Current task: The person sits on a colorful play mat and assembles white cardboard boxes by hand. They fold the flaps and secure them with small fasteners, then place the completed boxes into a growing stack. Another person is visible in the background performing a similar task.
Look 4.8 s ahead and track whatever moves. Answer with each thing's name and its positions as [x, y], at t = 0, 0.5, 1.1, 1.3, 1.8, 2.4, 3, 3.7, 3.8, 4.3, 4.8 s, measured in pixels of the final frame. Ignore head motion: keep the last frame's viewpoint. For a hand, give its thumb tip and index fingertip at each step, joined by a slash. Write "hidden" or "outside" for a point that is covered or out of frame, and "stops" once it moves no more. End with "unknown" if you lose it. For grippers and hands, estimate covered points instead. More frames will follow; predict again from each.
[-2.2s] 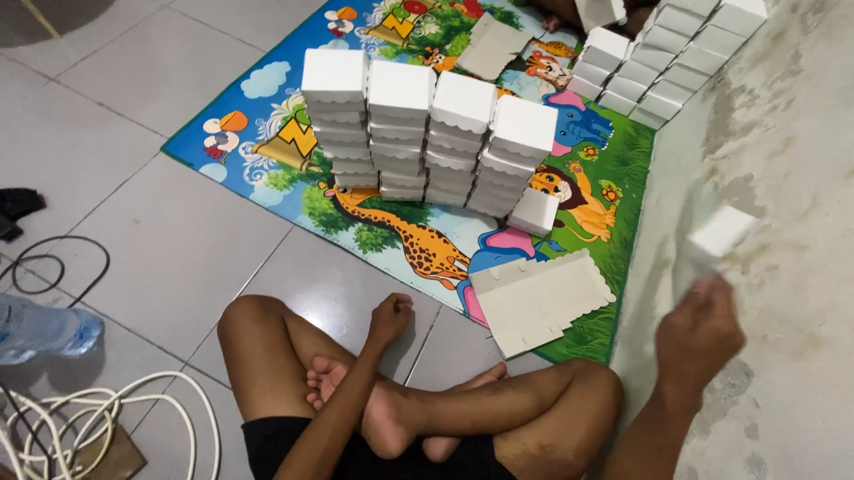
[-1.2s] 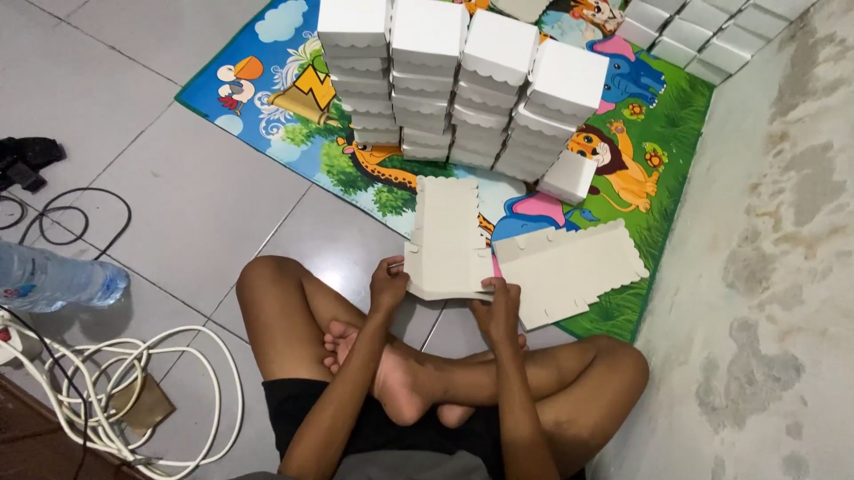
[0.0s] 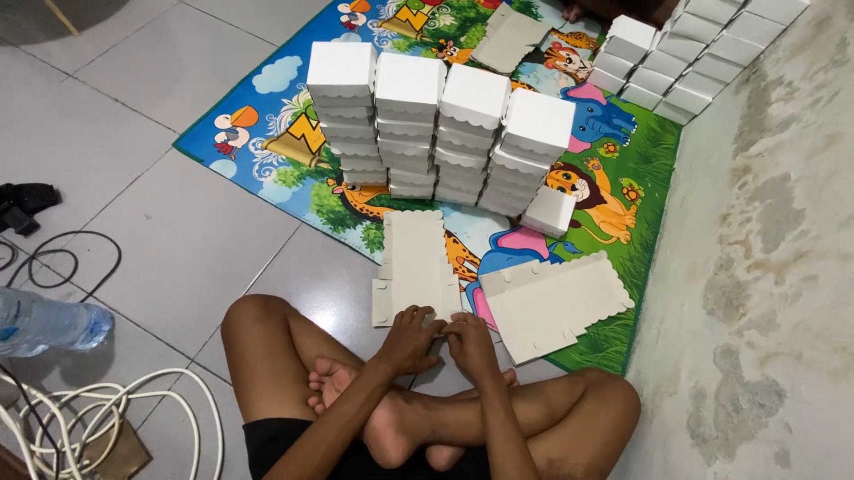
left hand: [437, 360]/[441, 329] [436, 343]/[434, 325] [438, 322]/[438, 323] [447, 332]/[439, 326] [427, 320]/[424, 295] [437, 330]/[430, 307] [439, 322]/[438, 320] [437, 325]/[438, 318] stops
right hand: [453, 333]/[441, 332] [452, 341]/[437, 312] [454, 331]/[453, 315] [446, 325]/[457, 312] [451, 326]/[451, 314] [446, 325]/[444, 330] stops

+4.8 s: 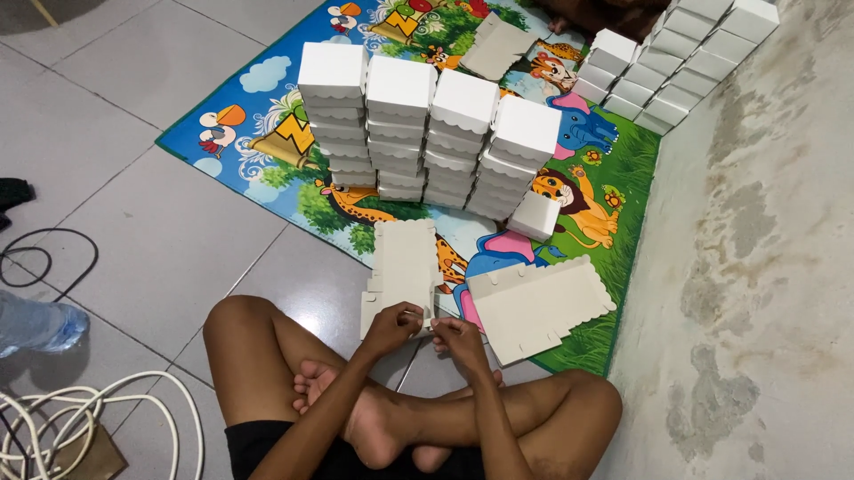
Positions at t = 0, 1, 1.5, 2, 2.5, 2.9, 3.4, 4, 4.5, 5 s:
white scalloped cardboard box blank: [403, 276] [407, 280] [384, 297] [370, 297] [386, 310] [391, 310] [394, 314] stops
left hand: [421, 324]/[423, 315] [427, 334]/[428, 323] [437, 372]/[444, 350] [416, 307]/[418, 300] [420, 310]/[422, 304] [429, 314]/[430, 307] [431, 319]/[429, 317] [431, 316]/[430, 315] [427, 315]/[430, 318] [420, 312]/[425, 318]
right hand: [431, 323]/[430, 327] [420, 329]/[431, 337] [453, 324]/[446, 305] [424, 321]/[438, 316] [442, 315]/[443, 308] [435, 315]/[440, 312] [436, 315]/[439, 313] [436, 315]/[437, 311] [436, 318]/[439, 314] [433, 322]/[439, 318]

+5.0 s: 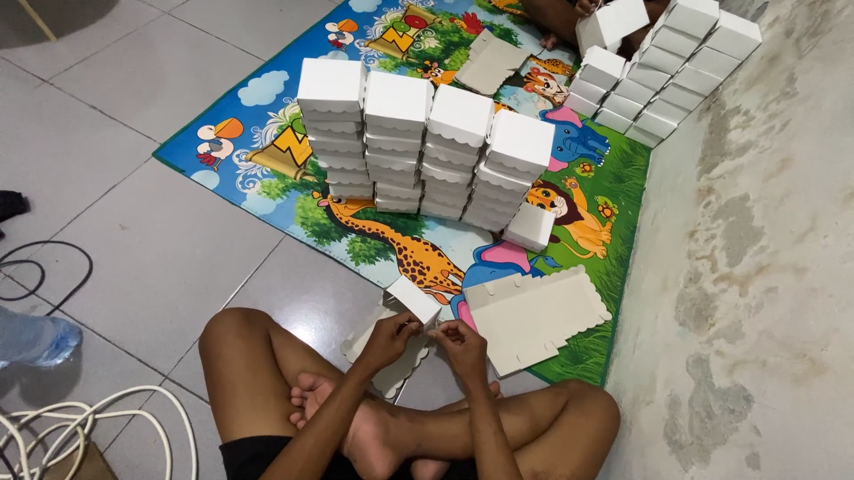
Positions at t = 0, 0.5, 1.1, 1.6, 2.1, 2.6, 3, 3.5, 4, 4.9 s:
white scalloped cardboard box blank: [395, 327] [394, 330] [391, 332] [419, 304] [415, 287] [417, 304] [425, 313] stops
left hand: [417, 321]/[421, 327] [421, 330]/[433, 330] [426, 328]/[424, 344] [431, 342]/[432, 336] [396, 302]/[407, 301] [393, 316]/[401, 326] [399, 320]/[389, 306] [406, 300]/[408, 298] [410, 307]/[401, 304] [435, 340]/[436, 319]
right hand: [430, 332]/[436, 327] [416, 346]/[440, 327] [411, 348]/[438, 333] [461, 313]/[482, 307] [426, 335]/[445, 302] [448, 320]/[463, 300] [439, 326]/[469, 318] [450, 335]/[450, 308] [454, 330]/[461, 317] [426, 328]/[433, 318]

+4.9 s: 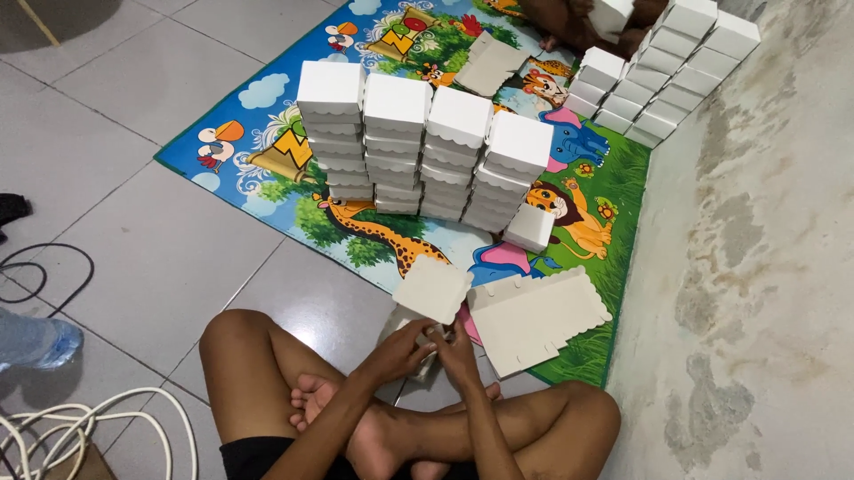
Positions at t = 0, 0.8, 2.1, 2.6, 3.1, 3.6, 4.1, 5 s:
white scalloped cardboard box blank: [426, 311] [404, 316] [402, 304] [403, 309] stops
left hand: [435, 341]/[435, 320] [415, 325]/[419, 323] [418, 315]/[422, 310] [420, 329]/[420, 327] stops
right hand: [425, 329]/[433, 319] [424, 325]/[424, 323] [437, 320]/[435, 325] [430, 325]/[432, 340] [427, 326]/[433, 343] [428, 327]/[431, 342] [433, 323]/[434, 340] [436, 331]/[429, 332]

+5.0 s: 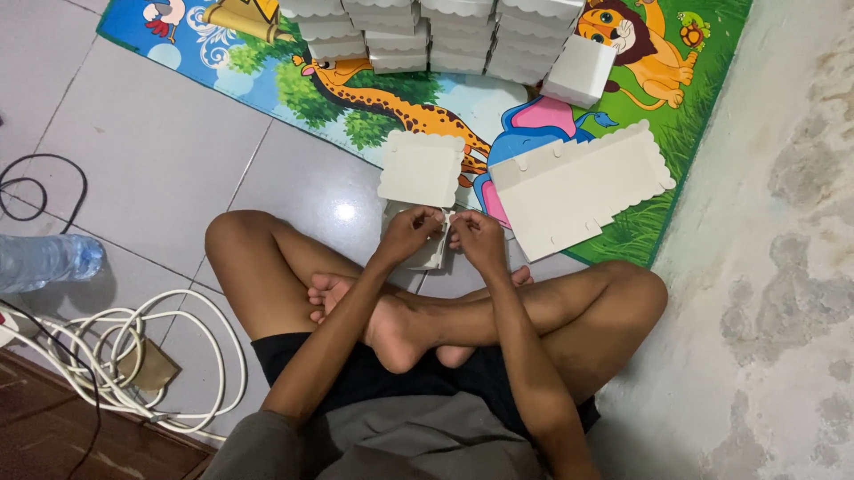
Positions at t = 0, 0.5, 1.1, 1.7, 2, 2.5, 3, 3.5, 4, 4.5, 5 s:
white scalloped cardboard box blank: [420, 200] [422, 201] [421, 203] [422, 199] [423, 195] [422, 185] [419, 201] [430, 213] [433, 217] [414, 203] [416, 218]
left hand: [442, 216]/[443, 218] [440, 218]/[444, 218] [432, 217]/[439, 223] [439, 219]/[443, 219] [436, 221]/[443, 220] [428, 221]/[429, 220] [416, 218]/[420, 210] [410, 199]/[430, 194] [442, 217]/[442, 215] [438, 204]/[435, 202] [435, 204]/[437, 208]
right hand: [455, 221]/[448, 223] [455, 220]/[452, 227] [450, 222]/[446, 228] [443, 218]/[447, 223] [437, 219]/[450, 212] [433, 226]/[439, 220] [433, 244]/[438, 217] [432, 238]/[435, 227] [451, 210]/[467, 210] [456, 216]/[452, 216] [450, 216]/[450, 216]

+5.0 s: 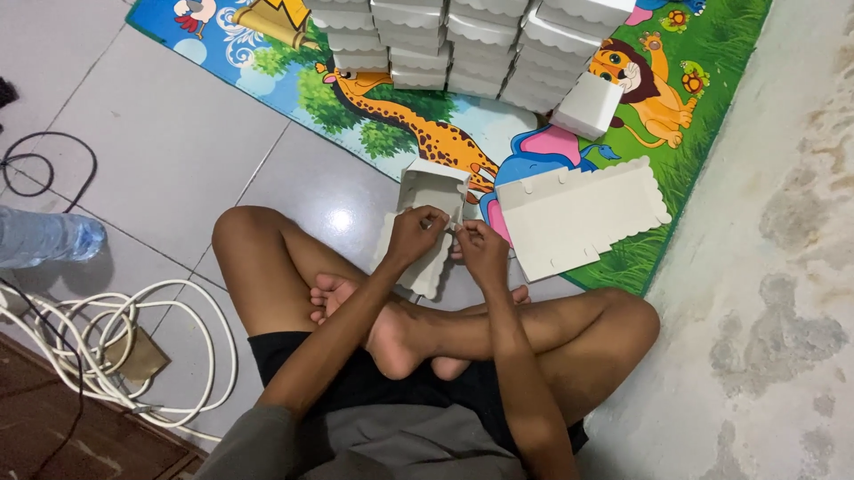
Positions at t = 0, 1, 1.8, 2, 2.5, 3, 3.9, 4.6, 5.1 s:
white scalloped cardboard box blank: [424, 227] [429, 228] [425, 229] [425, 230] [421, 227] [429, 212] [455, 221] [445, 227] [445, 219]
left hand: [444, 215]/[445, 219] [448, 217]/[450, 223] [442, 220]/[448, 213] [444, 218]/[450, 215] [442, 219]/[447, 213] [441, 234]/[447, 231] [419, 216]/[416, 178] [420, 188]/[432, 186] [417, 176]/[441, 173]
right hand: [459, 227]/[457, 228] [462, 222]/[462, 223] [458, 227]/[460, 217] [462, 230]/[461, 214] [454, 230]/[475, 203] [504, 208]/[484, 208] [501, 215]/[519, 199] [487, 213]/[494, 185] [498, 190]/[501, 178]

